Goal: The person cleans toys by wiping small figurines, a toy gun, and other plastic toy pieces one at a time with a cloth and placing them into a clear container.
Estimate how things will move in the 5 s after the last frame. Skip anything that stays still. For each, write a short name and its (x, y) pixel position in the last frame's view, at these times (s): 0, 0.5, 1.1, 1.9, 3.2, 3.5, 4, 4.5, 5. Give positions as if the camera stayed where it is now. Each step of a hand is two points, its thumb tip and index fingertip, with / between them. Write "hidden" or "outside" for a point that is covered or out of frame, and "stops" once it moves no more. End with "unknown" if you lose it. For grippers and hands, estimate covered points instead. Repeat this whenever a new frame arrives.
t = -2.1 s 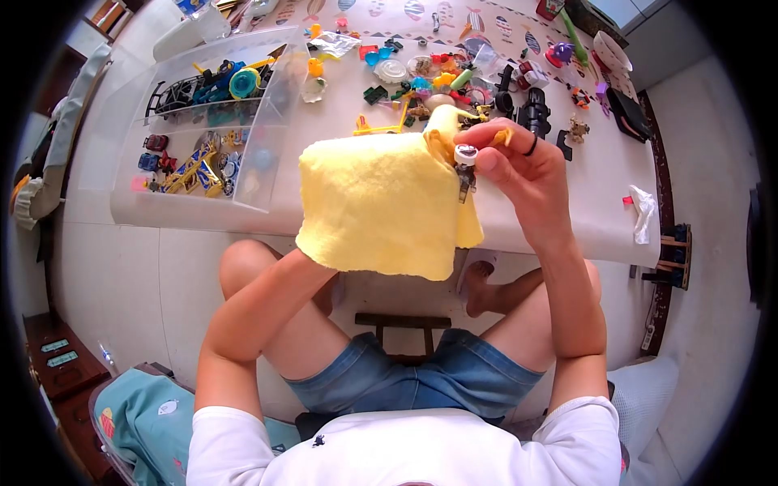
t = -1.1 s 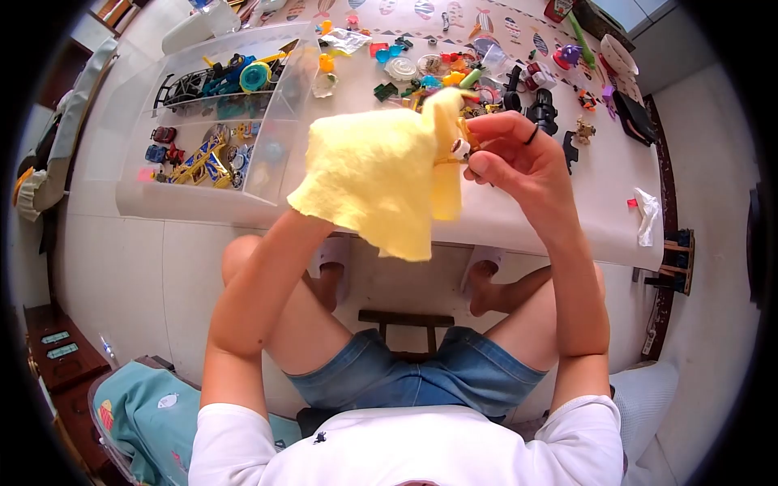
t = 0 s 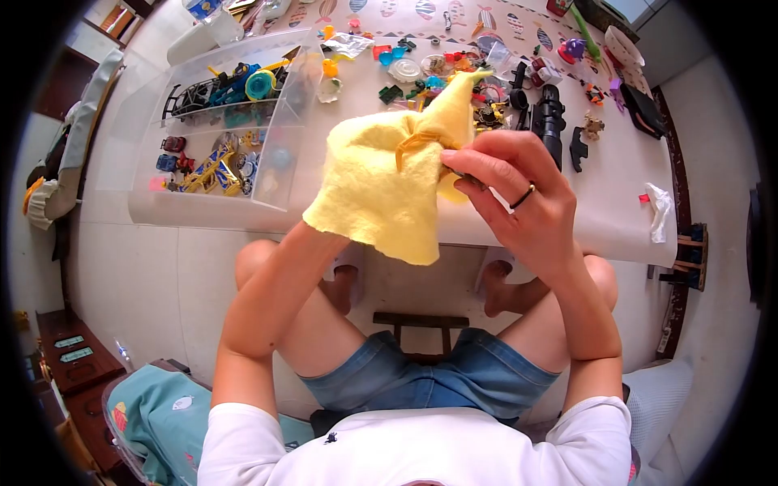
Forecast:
yellow cloth: (389, 174) (399, 179) hidden hidden (427, 228) (395, 246) (381, 244) (405, 242) (463, 275)
small figurine with yellow arms: (452, 166) (454, 163) (465, 156) (470, 162) (174, 127) (173, 143) (169, 173) stops
left hand: (413, 148)/(423, 131) (426, 139)/(445, 129) unknown
right hand: (469, 173)/(462, 151) (473, 177)/(459, 167) (479, 161)/(476, 136) (468, 170)/(476, 139) (169, 143)/(163, 123) (171, 157)/(165, 137) (172, 169)/(168, 161) (214, 53)/(207, 53) (434, 48)/(435, 45)

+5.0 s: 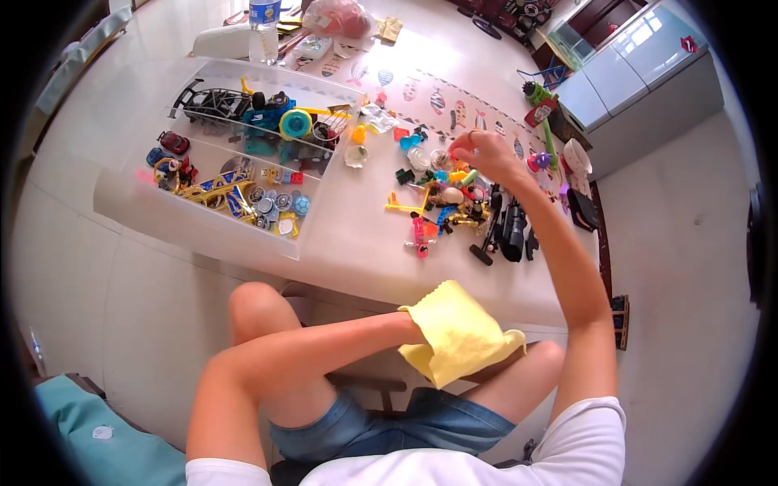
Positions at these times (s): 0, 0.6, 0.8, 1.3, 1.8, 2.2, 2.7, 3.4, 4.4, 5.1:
yellow cloth: (458, 333) (456, 317) (453, 317) (443, 277) (427, 277) (436, 278) (430, 279) (422, 273) (437, 269) (437, 265)
teal translucent gourd-shaped toy: (411, 142) (415, 133) (422, 142) (482, 255) (467, 283) (469, 284) (468, 279) (459, 281) (486, 271) (474, 273)
left hand: (472, 341)/(478, 333) (470, 328)/(477, 320) (470, 326)/(476, 319) (462, 259)/(476, 255) (469, 292)/(470, 269) (468, 268)/(462, 258) (464, 284)/(467, 259) (453, 288)/(458, 257) (459, 268)/(459, 244) (469, 271)/(464, 248)
right hand: (458, 151)/(456, 147) (423, 138)/(423, 130) (431, 147)/(431, 140) (491, 247)/(487, 234) (472, 286)/(478, 259) (476, 287)/(488, 263) (465, 287)/(479, 268) (461, 287)/(473, 276) (486, 272)/(497, 260) (470, 279)/(486, 260)

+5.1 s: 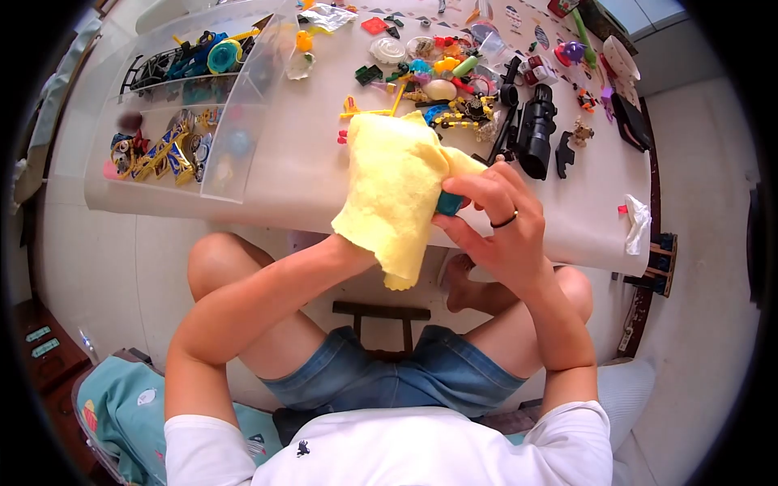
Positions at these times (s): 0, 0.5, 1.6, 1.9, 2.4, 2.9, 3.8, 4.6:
yellow cloth: (393, 191) (387, 187) (390, 179) (390, 177) (404, 191) (409, 202) (398, 276) (394, 266)
teal translucent gourd-shaped toy: (450, 202) (468, 186) (467, 178) (465, 185) (475, 158) (494, 176) (172, 150) (226, 188)
left hand: (440, 199)/(441, 163) (442, 210)/(439, 166) (432, 180)/(426, 143) (415, 185)/(430, 159) (453, 195)/(460, 159) (453, 219)/(441, 201) (426, 252)/(448, 242) (431, 289)/(439, 274)
right hand: (443, 212)/(461, 184) (453, 198)/(473, 183) (477, 199)/(492, 174) (481, 193)/(466, 190) (474, 180)/(480, 169) (472, 207)/(477, 161) (149, 159)/(118, 134) (202, 171)/(204, 168)

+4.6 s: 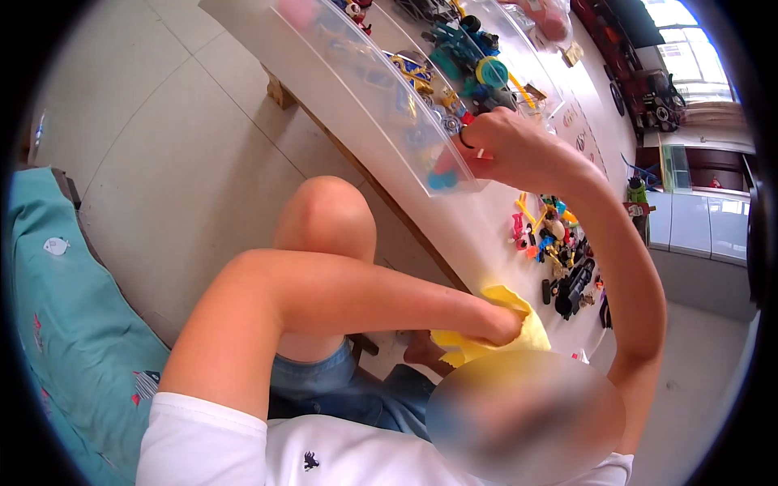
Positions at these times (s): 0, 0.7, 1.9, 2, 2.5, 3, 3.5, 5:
yellow cloth: (504, 326) (492, 395) (529, 297) (527, 294) (505, 290) (511, 295) (522, 305) (505, 287)
small teal translucent figure: (554, 203) (554, 203) (594, 226) (599, 262) (531, 296) (528, 308) (526, 319) (533, 330)
left hand: (532, 351)/(532, 344) (494, 389)/(496, 378) (540, 323)/(545, 306) (547, 319)/(554, 300) (539, 309)/(550, 294) (525, 284)/(536, 283) (540, 310)/(546, 299) (527, 313)/(531, 299)
right hand: (472, 162)/(467, 157) (622, 379)/(628, 369) (603, 238)/(607, 230) (607, 275)/(614, 266) (535, 322)/(556, 320) (544, 339)/(554, 338) (563, 331)/(574, 322) (541, 336)/(559, 340)

